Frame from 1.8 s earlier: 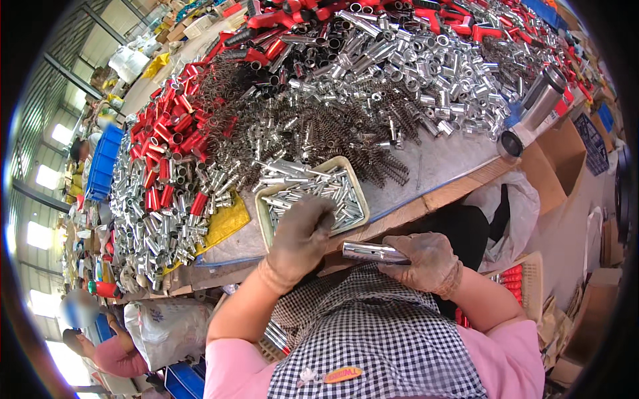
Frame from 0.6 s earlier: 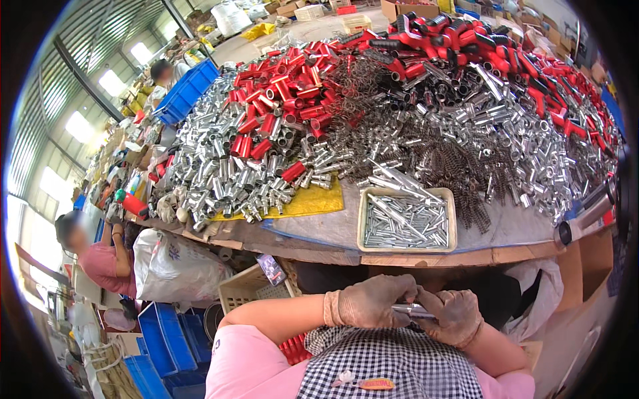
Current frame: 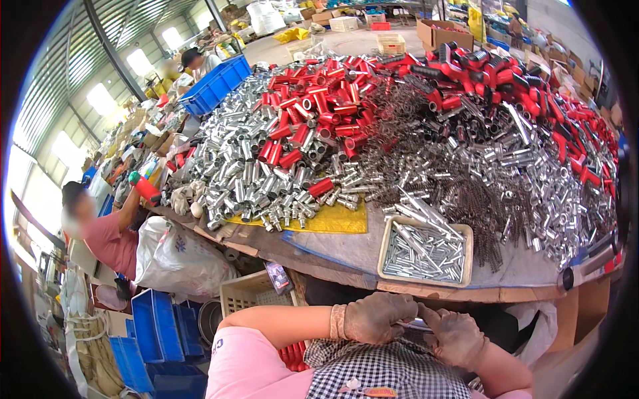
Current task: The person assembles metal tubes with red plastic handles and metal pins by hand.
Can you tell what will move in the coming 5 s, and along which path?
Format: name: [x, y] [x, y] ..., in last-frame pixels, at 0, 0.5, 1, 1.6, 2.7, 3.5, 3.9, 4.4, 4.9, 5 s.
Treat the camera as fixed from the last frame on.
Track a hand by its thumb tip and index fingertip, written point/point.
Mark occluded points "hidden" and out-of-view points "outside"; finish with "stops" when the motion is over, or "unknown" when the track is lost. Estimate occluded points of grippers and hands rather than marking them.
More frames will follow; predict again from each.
chrome metal tube body: [417, 324] [409, 301] [413, 298] [424, 317] [428, 315] [433, 310] [425, 317] [402, 310] hidden hidden
red cylindrical sleeve: hidden hidden [351, 207] [415, 282] [412, 279] [421, 278] [425, 291] [414, 291] [421, 299] [414, 296]
dark coil spring: hidden hidden hidden hidden hidden hidden hidden [495, 245] [457, 249] [448, 250]
left hand: [402, 333]/[407, 318] [313, 159]/[294, 137] [338, 200]/[351, 180] [419, 293]/[424, 262] [425, 304]/[420, 257] [433, 302]/[432, 268] [424, 312]/[440, 297] [424, 312]/[418, 309] [418, 309]/[425, 289] [417, 310]/[422, 289]
right hand: [426, 340]/[424, 305] [423, 333]/[419, 301] [425, 334]/[409, 307] [425, 336]/[409, 313] [428, 326]/[419, 310] [432, 317]/[423, 318] [416, 338]/[415, 323] [495, 246]/[504, 247] [449, 297]/[442, 287] [446, 298]/[437, 286]

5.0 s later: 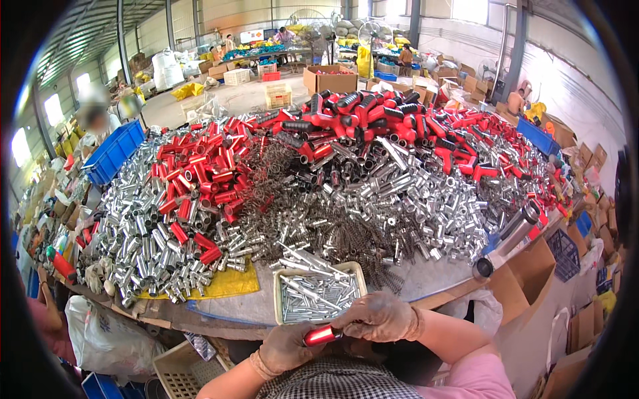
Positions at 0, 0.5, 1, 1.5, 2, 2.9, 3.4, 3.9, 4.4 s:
chrome metal tube body: hidden hidden hidden hidden hidden [287, 392] [260, 317] hidden hidden
red cylindrical sleeve: [319, 336] [275, 315] [276, 311] [278, 309] [283, 318] [340, 382] [313, 335] [327, 357] [316, 333]
red and black pistol-grip handle: hidden hidden hidden [333, 178] [393, 239] [394, 342] [360, 373] [359, 362] [379, 324]
dark coil spring: [344, 287] [292, 302] hidden hidden hidden hidden hidden hidden hidden
left hand: [327, 347]/[326, 328] [284, 324]/[274, 318] [286, 320]/[285, 315] [288, 318]/[288, 316] [290, 328]/[283, 319] outside/[333, 398] [294, 333]/[288, 324] [314, 366]/[312, 354] [308, 341]/[302, 328]
right hand: [346, 331]/[333, 324] [296, 308]/[279, 285] [312, 153]/[295, 139] [343, 185]/[338, 169] [403, 226]/[381, 216] [380, 385]/[363, 382] [344, 349]/[329, 348] [359, 364]/[344, 349] [362, 343]/[363, 308]

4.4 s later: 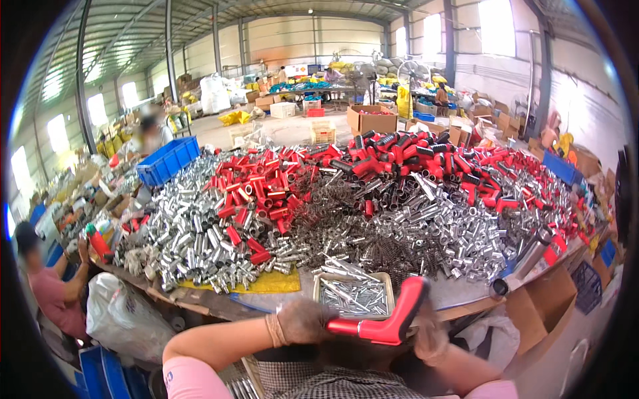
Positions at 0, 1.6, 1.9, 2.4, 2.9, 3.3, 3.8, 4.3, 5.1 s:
chrome metal tube body: hidden [306, 329] [297, 339] [299, 303] [318, 335] [319, 332] hidden hidden hidden
red cylindrical sleeve: [343, 326] [348, 338] [337, 354] [302, 340] hidden hidden hidden hidden hidden
red and black pistol-grip handle: [398, 319] [386, 342] [371, 362] [315, 359] [286, 365] hidden hidden hidden [290, 364]
chrome metal nozzle: hidden hidden hidden hidden hidden [345, 274] [339, 297] [331, 322] [335, 321]
left hand: [336, 332]/[332, 322] [340, 342]/[330, 333] [320, 351]/[316, 345] [288, 295]/[310, 295] [326, 342]/[329, 342] [326, 333]/[330, 329] [354, 349]/[359, 334] [342, 335]/[348, 324] [342, 336]/[348, 323]
right hand: [383, 333]/[386, 303] [382, 353]/[372, 335] [367, 377]/[361, 344] [337, 373]/[313, 346] [367, 241]/[370, 237] [351, 273]/[347, 267] [361, 338]/[349, 331] [348, 322]/[337, 308] [355, 311]/[342, 304]

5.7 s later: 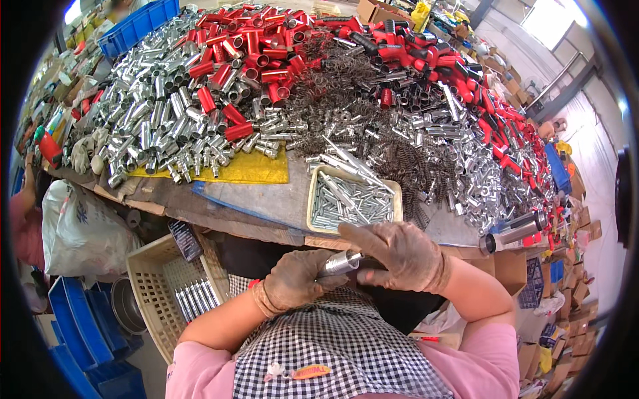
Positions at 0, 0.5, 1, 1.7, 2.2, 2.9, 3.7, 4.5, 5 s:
red and black pistol-grip handle: [265, 288] [257, 284] [256, 285] [261, 286] [387, 300] [359, 296] [345, 290] [365, 300] [364, 295]
chrome metal nozzle: [342, 261] [345, 273] [346, 274] [342, 275] [245, 276] hidden hidden hidden hidden
left hand: [345, 283]/[341, 260] [350, 292]/[349, 270] [350, 292]/[346, 273] [332, 284]/[324, 266] [297, 284]/[317, 270] [348, 283]/[354, 285] [347, 296]/[352, 287] [354, 287]/[360, 290] [356, 282]/[360, 284]
right hand: [357, 274]/[346, 229] [359, 287]/[355, 248] [354, 294]/[349, 257] [334, 291]/[330, 254] [388, 282]/[354, 288] [356, 293]/[353, 291] [341, 286]/[339, 285] [363, 297]/[359, 292] [361, 293]/[357, 288]

